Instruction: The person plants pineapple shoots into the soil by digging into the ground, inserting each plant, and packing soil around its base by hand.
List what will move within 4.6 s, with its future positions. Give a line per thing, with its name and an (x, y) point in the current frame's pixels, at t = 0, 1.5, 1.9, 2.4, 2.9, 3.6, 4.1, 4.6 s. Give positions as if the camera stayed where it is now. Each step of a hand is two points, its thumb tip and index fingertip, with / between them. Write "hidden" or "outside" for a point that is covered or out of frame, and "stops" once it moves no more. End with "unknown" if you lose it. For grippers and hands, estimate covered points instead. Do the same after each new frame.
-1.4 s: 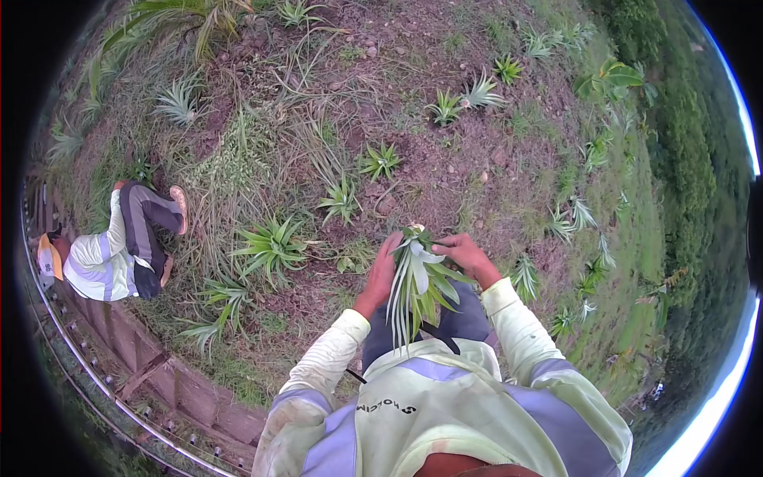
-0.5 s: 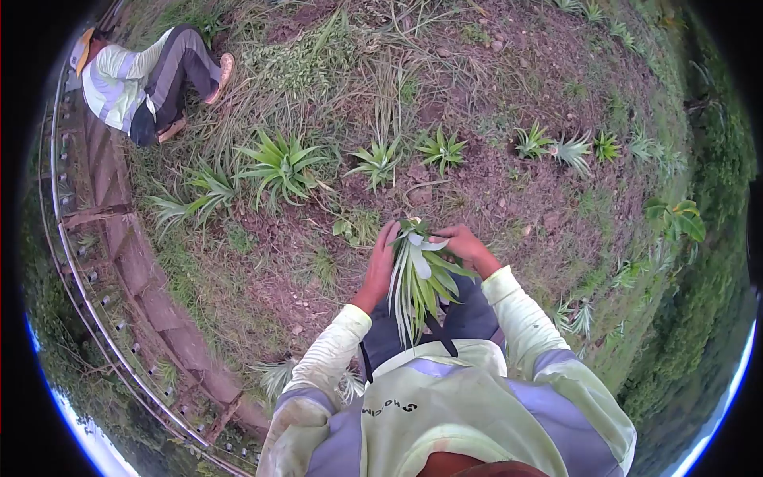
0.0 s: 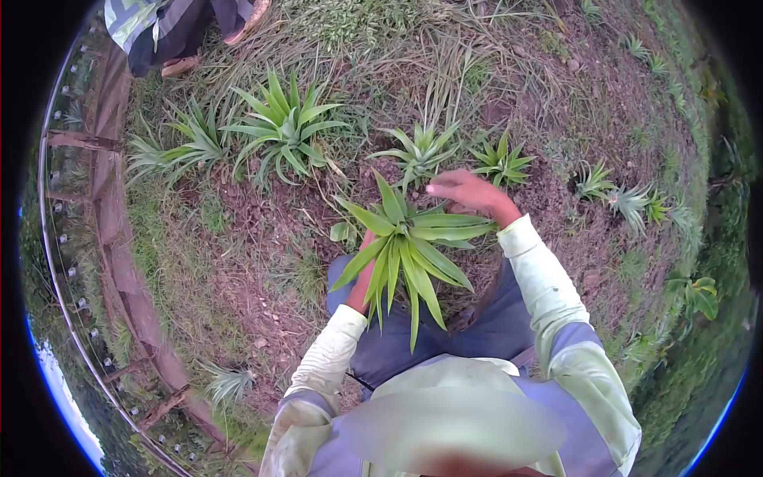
large long-leaved pineapple shoot: (402, 236) (361, 225) (352, 224) stops
left hand: (387, 239)/(387, 222) (375, 231)/(369, 218) (367, 229)/(354, 217) stops
right hand: (429, 188)/(436, 181) (532, 231)/(539, 222) (379, 178)/(392, 150) (384, 162)/(396, 149) (385, 166)/(403, 171) (383, 162)/(400, 148) (385, 156)/(404, 151) (389, 169)/(409, 174)

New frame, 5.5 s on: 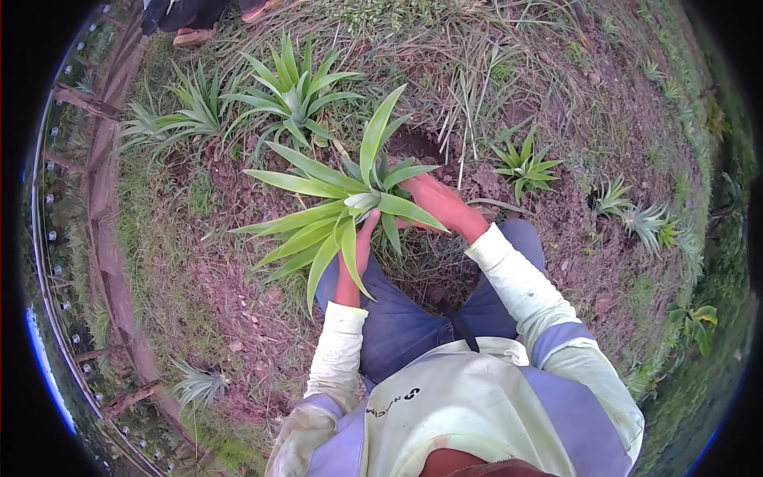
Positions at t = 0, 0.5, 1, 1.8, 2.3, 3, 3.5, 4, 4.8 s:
large long-leaved pineapple shoot: (360, 204) (365, 210) (385, 147) (381, 205) (389, 207) (390, 204) (394, 204) (396, 201) (405, 168)
left hand: (375, 213)/(365, 200) (382, 225)/(371, 204) (393, 220)/(358, 193) (422, 220)/(391, 205) (431, 229)/(396, 207) (426, 217)/(392, 202) (433, 220)/(410, 207) (434, 219)/(405, 203) (439, 190)/(410, 172)
right hand: (395, 222)/(391, 175) (401, 236)/(397, 199) (400, 197)/(423, 155) (408, 243)/(421, 213) (411, 250)/(421, 221) (416, 249)/(430, 220) (419, 254)/(434, 223) (421, 256)/(436, 229) (426, 236)/(449, 199)

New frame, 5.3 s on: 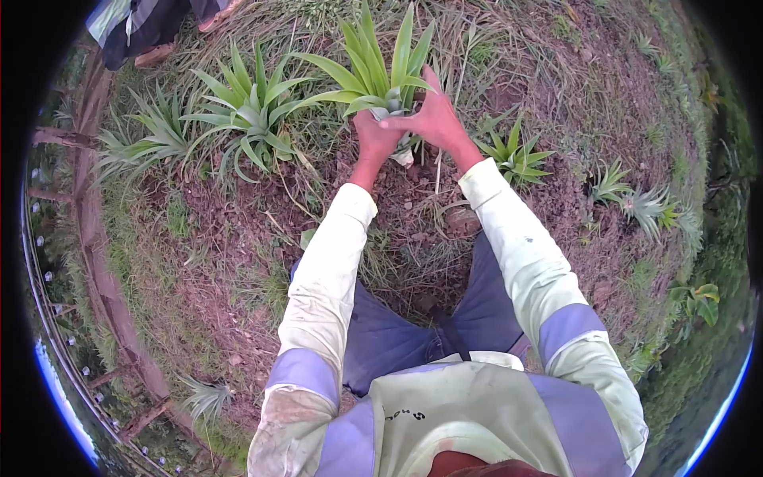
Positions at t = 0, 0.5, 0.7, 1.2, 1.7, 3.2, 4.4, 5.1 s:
large long-leaved pineapple shoot: (384, 95) (386, 92) (385, 93) (395, 106) (395, 108) (390, 114) (390, 115) (384, 120)
left hand: (412, 119)/(386, 98) (412, 116)/(387, 102) (412, 116)/(401, 107) (410, 128)/(400, 116) (408, 126)/(398, 121) (414, 132)/(401, 123) (413, 130)/(398, 120) (406, 132)/(394, 121)
right hand: (386, 120)/(418, 70) (379, 109)/(398, 71) (374, 110)/(397, 75) (384, 120)/(394, 100) (383, 123)/(392, 107) (419, 162)/(423, 142) (418, 123)/(421, 124) (410, 118)/(413, 116)

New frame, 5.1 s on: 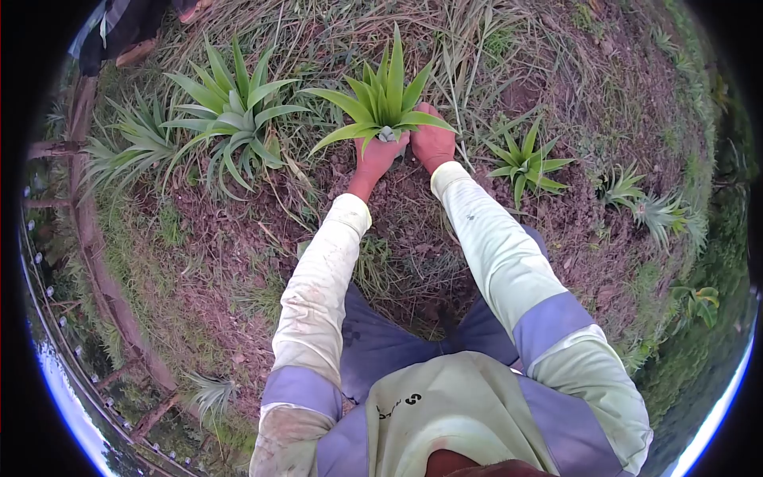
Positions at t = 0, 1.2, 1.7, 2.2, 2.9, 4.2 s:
large long-leaved pineapple shoot: (385, 119) (388, 117) (395, 115) (397, 116) (402, 118) (405, 119)
left hand: (410, 133)/(396, 120) (404, 135)/(395, 123) (405, 154)/(383, 121) (377, 205)/(348, 168) (370, 180)/(355, 139) (374, 182)/(361, 148)
right hand: (414, 117)/(418, 114) (368, 146)/(389, 98) (374, 128)/(391, 104) (375, 131)/(390, 107) (378, 127)/(389, 114) (381, 136)/(395, 113)

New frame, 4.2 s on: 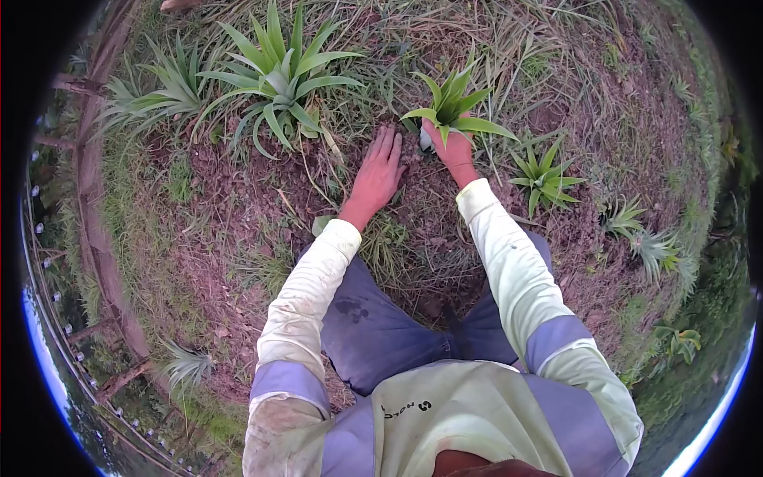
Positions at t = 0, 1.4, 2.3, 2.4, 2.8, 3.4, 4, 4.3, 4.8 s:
large long-leaved pineapple shoot: (445, 116) (450, 120) (450, 121) (449, 121) (448, 121) (446, 121) (434, 127) stops
left hand: (405, 169)/(399, 134) (401, 158)/(409, 130) (394, 150)/(405, 128) (394, 148)/(406, 126) (396, 145)/(404, 113) (402, 140)/(408, 109) (403, 159)/(408, 137) (400, 182)/(404, 156) (422, 241)/(419, 211)
right hand: (420, 126)/(436, 109) (426, 126)/(442, 115) (424, 127)/(439, 117) (424, 127)/(441, 116) (423, 128)/(443, 113) (423, 126)/(440, 112) (457, 194)/(492, 144) (514, 236)/(531, 211) (546, 185)/(565, 182)

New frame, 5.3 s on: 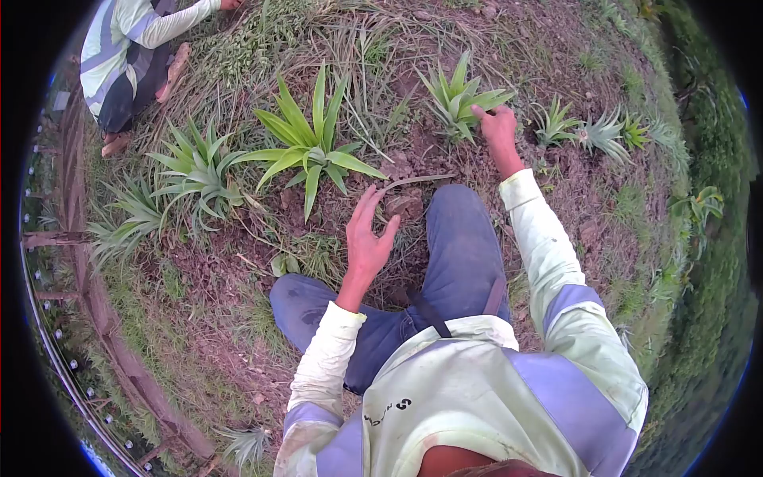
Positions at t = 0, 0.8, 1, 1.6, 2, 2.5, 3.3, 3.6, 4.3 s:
small green pineapple shoot: (458, 107) (408, 147) (400, 148) (397, 163) (400, 174) (403, 179) (406, 184) stops
left hand: (397, 219)/(382, 190) (434, 173)/(384, 135) (432, 169)/(387, 144) (417, 177)/(393, 156) (417, 190)/(396, 169) (425, 193)/(403, 173) (429, 193)/(410, 174) (431, 197)/(416, 177) (437, 195)/(422, 179)
right hand: (474, 108)/(479, 109) (438, 159)/(431, 159) (452, 165)/(445, 153) (426, 197)/(423, 189) (426, 214)/(426, 204) (427, 219)/(428, 207) (435, 223)/(435, 212) stops

